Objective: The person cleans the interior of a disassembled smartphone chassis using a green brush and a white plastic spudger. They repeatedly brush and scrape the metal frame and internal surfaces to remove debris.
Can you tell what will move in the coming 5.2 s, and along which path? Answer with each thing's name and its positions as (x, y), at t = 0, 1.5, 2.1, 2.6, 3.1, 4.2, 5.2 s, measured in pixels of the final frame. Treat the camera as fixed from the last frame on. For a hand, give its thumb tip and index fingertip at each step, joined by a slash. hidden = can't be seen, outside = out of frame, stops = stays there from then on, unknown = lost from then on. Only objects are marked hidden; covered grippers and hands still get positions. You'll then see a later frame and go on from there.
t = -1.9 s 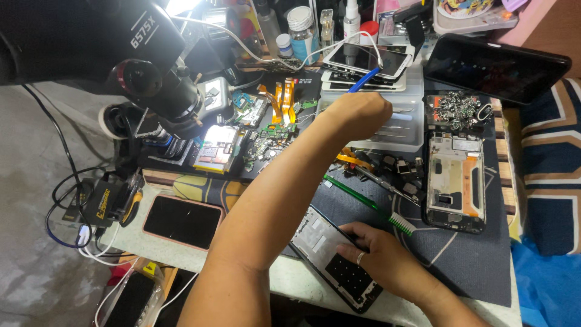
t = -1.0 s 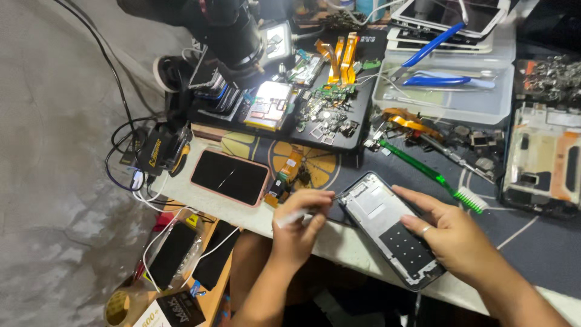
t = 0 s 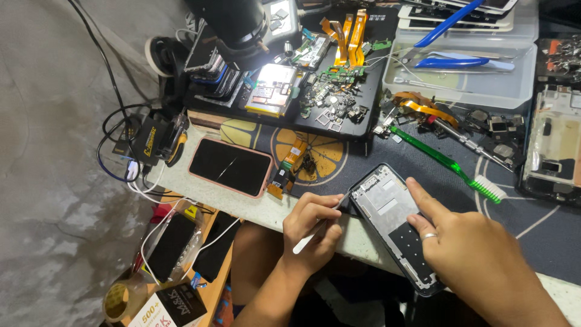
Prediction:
thin silvery-white scraping tool: (319, 226) (307, 209) (311, 209) (307, 206) (316, 219) (323, 229) (302, 216)
left hand: (338, 222)/(335, 212) (332, 202)/(338, 193) (334, 202)/(339, 191) (335, 201)/(341, 192) (338, 206)/(341, 196) (340, 208)/(344, 199) (330, 203)/(332, 193)

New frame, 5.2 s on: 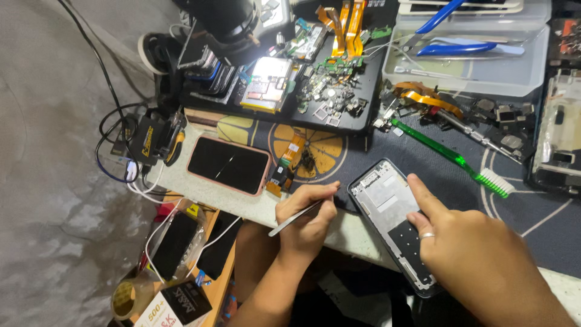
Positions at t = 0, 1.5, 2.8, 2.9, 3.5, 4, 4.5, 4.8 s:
smartphone chassis with silver plate and black patch: (399, 226) (405, 225) (404, 224) (405, 223) (409, 224) stops
thin silvery-white scraping tool: (302, 213) (311, 208) (321, 223) (324, 218) (330, 212) (327, 212) (329, 213) (342, 202)
left hand: (331, 199)/(333, 188) (337, 194)/(340, 183) (343, 196)/(347, 187) (345, 196)/(348, 189) (350, 193)/(354, 185) (346, 190)/(350, 185) (351, 190)/(354, 184) (361, 183)/(363, 176)
right hand: (419, 221)/(417, 183) (423, 214)/(414, 180) (423, 210)/(411, 180) (423, 209)/(412, 181) (424, 208)/(413, 180) (422, 207)/(413, 181) stops

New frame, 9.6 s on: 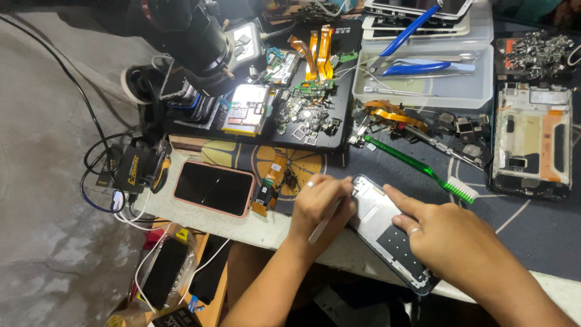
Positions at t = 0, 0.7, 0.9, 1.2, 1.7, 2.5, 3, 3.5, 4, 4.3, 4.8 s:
thin silvery-white scraping tool: (329, 216) (308, 229) (306, 229) (312, 225) (320, 216) (322, 205) (322, 203) (314, 207) (318, 201) (315, 211) (319, 204)
left hand: (348, 199)/(346, 190) (328, 212)/(325, 205) (330, 208)/(328, 201) (335, 204)/(332, 198) (341, 200)/(339, 193) (345, 191)/(346, 181) (342, 195)/(341, 186) (342, 191)/(340, 185) (344, 192)/(342, 184) (341, 196)/(339, 190) (342, 193)/(342, 184)

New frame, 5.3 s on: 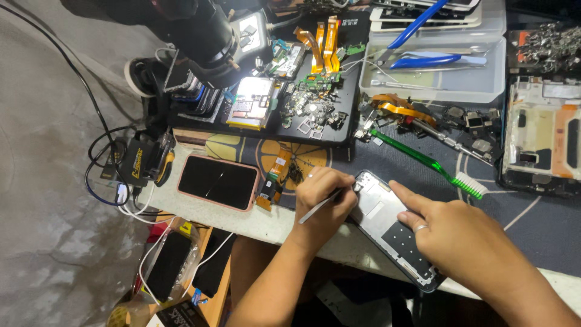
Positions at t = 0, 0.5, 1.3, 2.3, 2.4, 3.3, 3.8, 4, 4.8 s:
thin silvery-white scraping tool: (324, 203) (321, 202) (318, 202) (324, 200) (325, 198) (309, 205) (298, 223) (306, 218) (292, 221)
left hand: (349, 190)/(348, 183) (350, 188)/(349, 180) (346, 190)/(344, 185) (350, 188)/(349, 181) (350, 189)/(349, 181) (333, 194)/(331, 189) (327, 210)/(324, 205) (332, 205)/(329, 199) (322, 208)/(317, 203)

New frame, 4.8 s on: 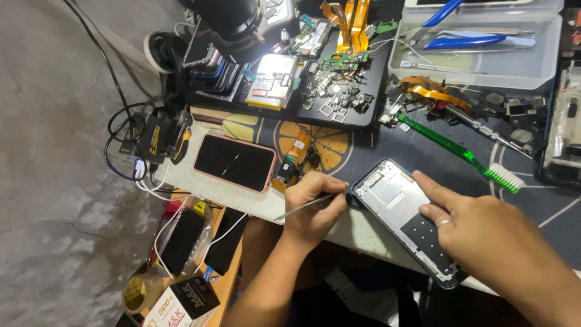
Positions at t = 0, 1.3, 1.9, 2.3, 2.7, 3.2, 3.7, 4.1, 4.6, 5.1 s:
thin silvery-white scraping tool: (310, 204) (318, 205) (315, 204) (312, 205) (322, 213) (319, 205) (321, 211) (322, 214) (317, 215) (327, 221)
right hand: (428, 209)/(420, 178) (429, 217)/(422, 178) (426, 215)/(418, 179) (426, 215)/(416, 181) (425, 212)/(415, 179) (427, 210)/(418, 177) (430, 212)/(421, 179) (424, 221)/(420, 182) (427, 212)/(421, 178) (428, 214)/(420, 179)

